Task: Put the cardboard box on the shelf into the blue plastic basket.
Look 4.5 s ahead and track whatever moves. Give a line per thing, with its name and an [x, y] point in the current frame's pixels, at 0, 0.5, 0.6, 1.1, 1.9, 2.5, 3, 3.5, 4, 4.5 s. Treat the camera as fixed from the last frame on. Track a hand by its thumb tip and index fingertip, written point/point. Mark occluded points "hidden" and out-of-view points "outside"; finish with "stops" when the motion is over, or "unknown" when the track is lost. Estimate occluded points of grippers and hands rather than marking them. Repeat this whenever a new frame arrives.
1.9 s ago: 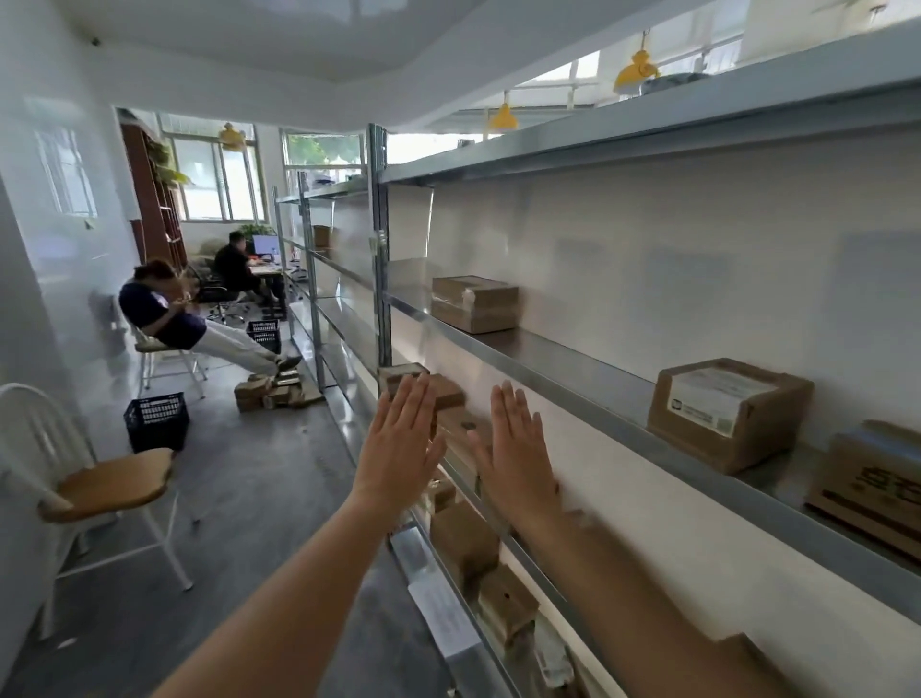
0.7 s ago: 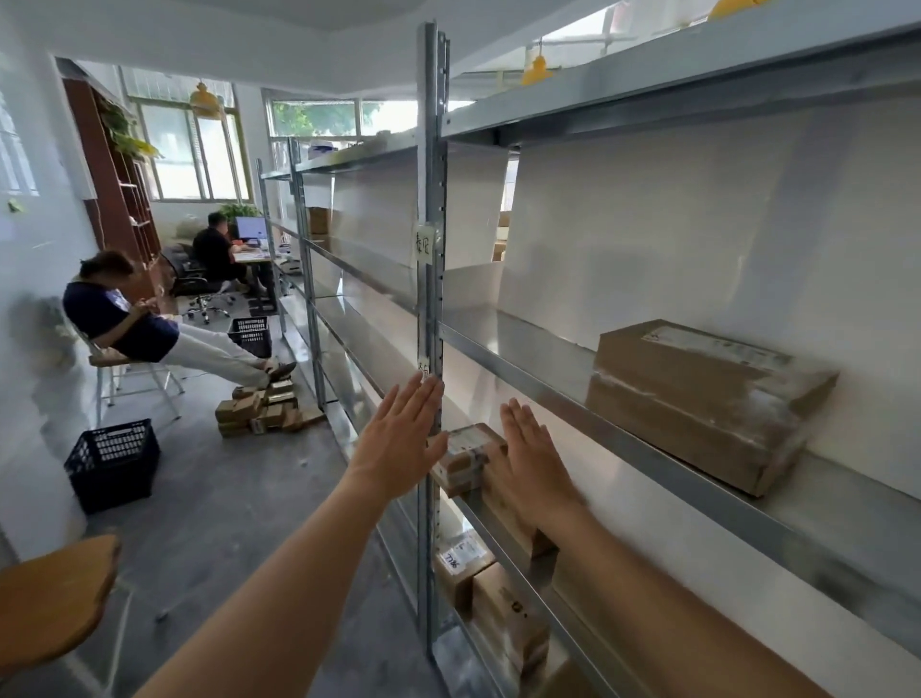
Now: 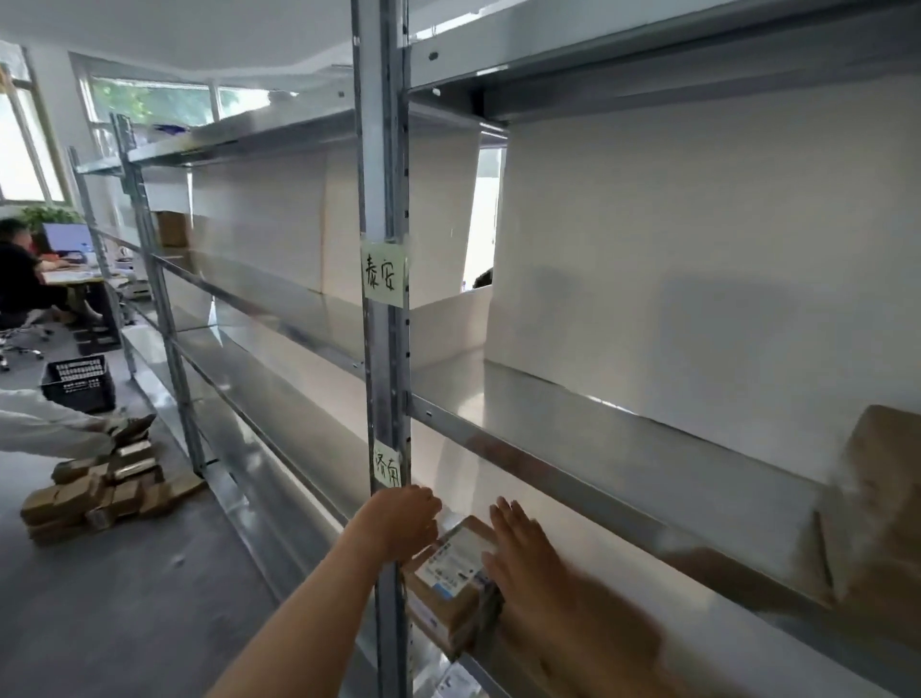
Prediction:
small brown box with white and blue label: [453, 583] [452, 573] [456, 577] [469, 580] [469, 556] [473, 578] [465, 568] stops
squarish brown box with handwritten shipping label: [604, 633] [604, 633] [604, 633] [604, 633] [604, 633] [604, 633] [604, 633] [575, 640] [583, 624] [579, 621]
left hand: [439, 515]/[436, 502] [453, 502]/[452, 490] [452, 508]/[449, 505] [439, 549]/[450, 551] [440, 506]/[448, 508] [441, 561]/[448, 565] [499, 570]/[505, 576] [531, 595]/[535, 592] [514, 548]/[529, 566] [518, 550]/[537, 576]
right hand: [479, 543]/[490, 505] [452, 548]/[468, 551] [463, 569]/[468, 562] [474, 593]/[495, 577] [483, 546]/[474, 546] [464, 587]/[484, 570] [522, 592]/[537, 584] [602, 650]/[633, 670] [658, 637]/[649, 650] [628, 642]/[628, 646]

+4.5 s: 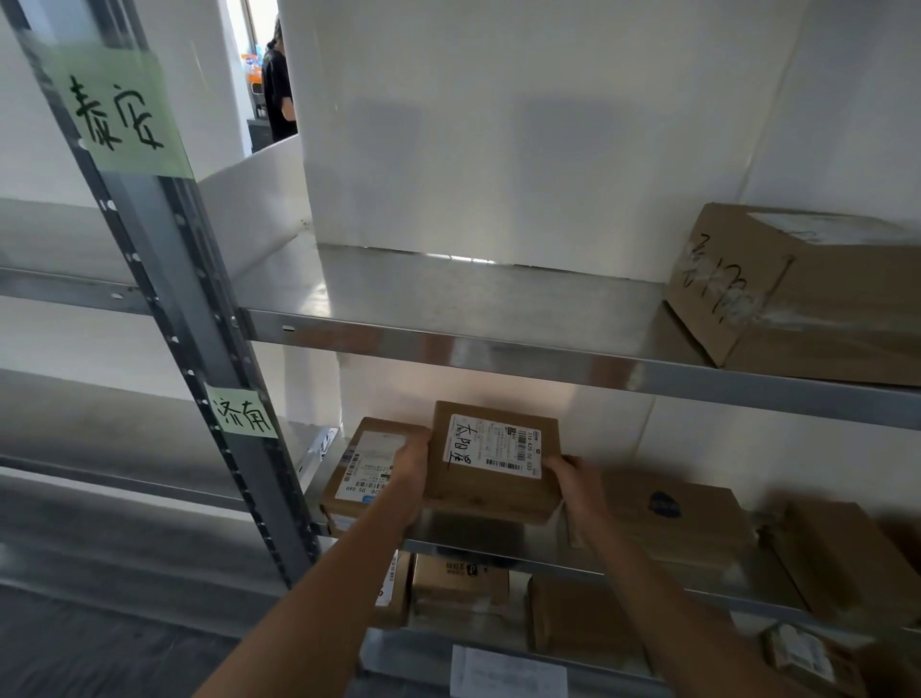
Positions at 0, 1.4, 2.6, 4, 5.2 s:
squarish brown box with handwritten shipping label: [492, 462] [483, 487] [483, 487] [483, 487] hidden
long brown box with cream handwritten note: [673, 520] [652, 521] [657, 522] [697, 561] outside
left hand: [428, 432]/[451, 446] [608, 491]/[591, 472] [603, 472]/[614, 503] [714, 559]/[718, 560] outside
right hand: [539, 458]/[535, 461] [728, 505]/[750, 495] [764, 488]/[762, 505] [797, 561]/[752, 549] outside

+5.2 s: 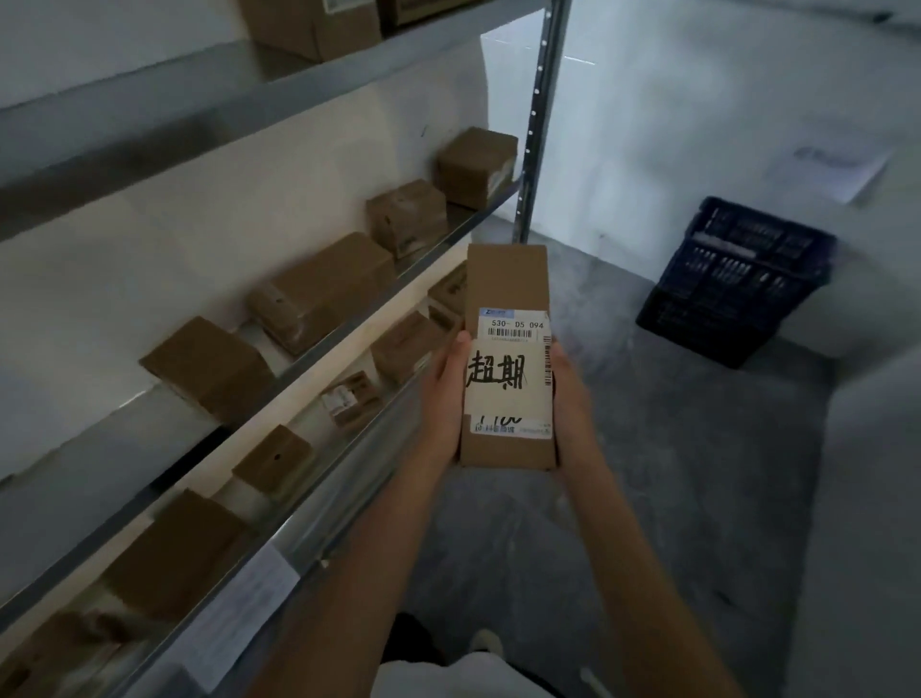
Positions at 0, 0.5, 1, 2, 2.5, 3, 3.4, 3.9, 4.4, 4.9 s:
long brown box with cream handwritten note: [508, 357] [638, 313] [737, 264] [840, 194] [843, 180] [800, 218] [751, 244] [714, 268] [715, 267] [723, 260]
left hand: [468, 337]/[483, 345] [605, 288]/[615, 300] [713, 238]/[718, 246] [832, 171]/[802, 195] [827, 165]/[791, 190] [771, 201]/[767, 215] [723, 226]/[720, 233] [691, 257]/[685, 256] [693, 257]/[693, 250] [728, 225]/[724, 220]
right hand: [546, 344]/[525, 342] [679, 309]/[656, 308] [773, 265]/[750, 265] [855, 199]/[850, 211] [881, 184]/[893, 215] [841, 225]/[834, 231] [780, 254]/[778, 260] [737, 275]/[737, 284] [736, 274]/[741, 285] [767, 233]/[770, 233]

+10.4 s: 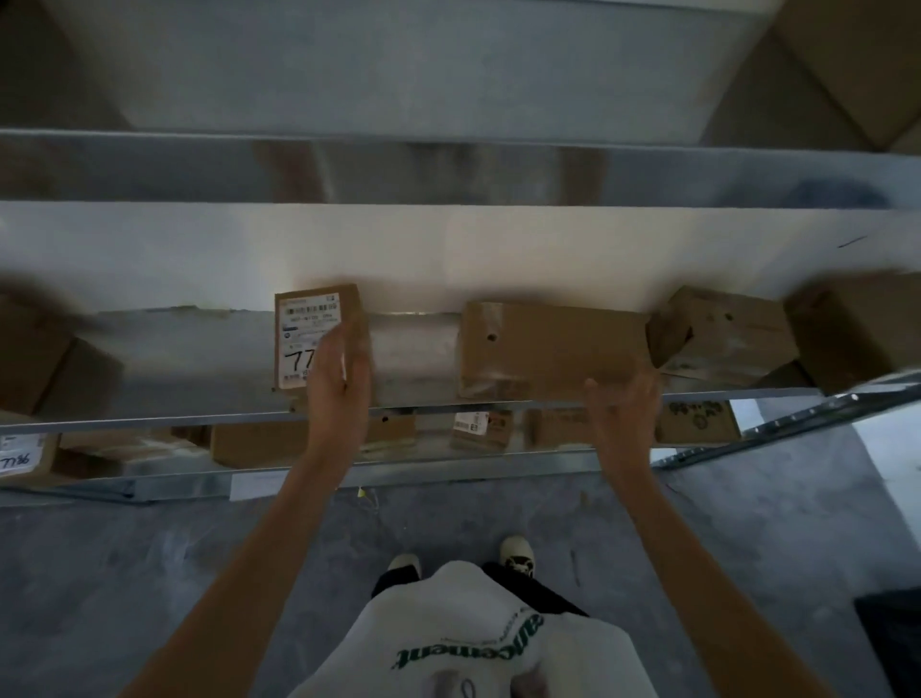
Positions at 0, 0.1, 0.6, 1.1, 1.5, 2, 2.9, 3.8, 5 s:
long taped brown box with barcode label: [554, 350] [554, 350] [550, 361] [551, 354] [500, 353] [489, 354] [489, 354] [489, 354] hidden
small brown box with white handwritten note: [722, 337] [722, 337] [722, 337] [722, 337] [722, 337] [722, 337] [722, 342] [719, 347] outside
left hand: [361, 342]/[355, 316] [429, 356]/[415, 335] [448, 376]/[448, 369] [443, 362]/[444, 342] [431, 363]/[400, 337] [568, 317]/[555, 277] [695, 330]/[698, 322] [701, 322]/[699, 324] outside
right hand: [585, 379]/[628, 351] [611, 380]/[654, 355] [640, 362]/[642, 340] [654, 355]/[647, 325] [580, 368]/[586, 332] [689, 354]/[710, 331] [823, 340]/[797, 326] [808, 347]/[789, 336] outside

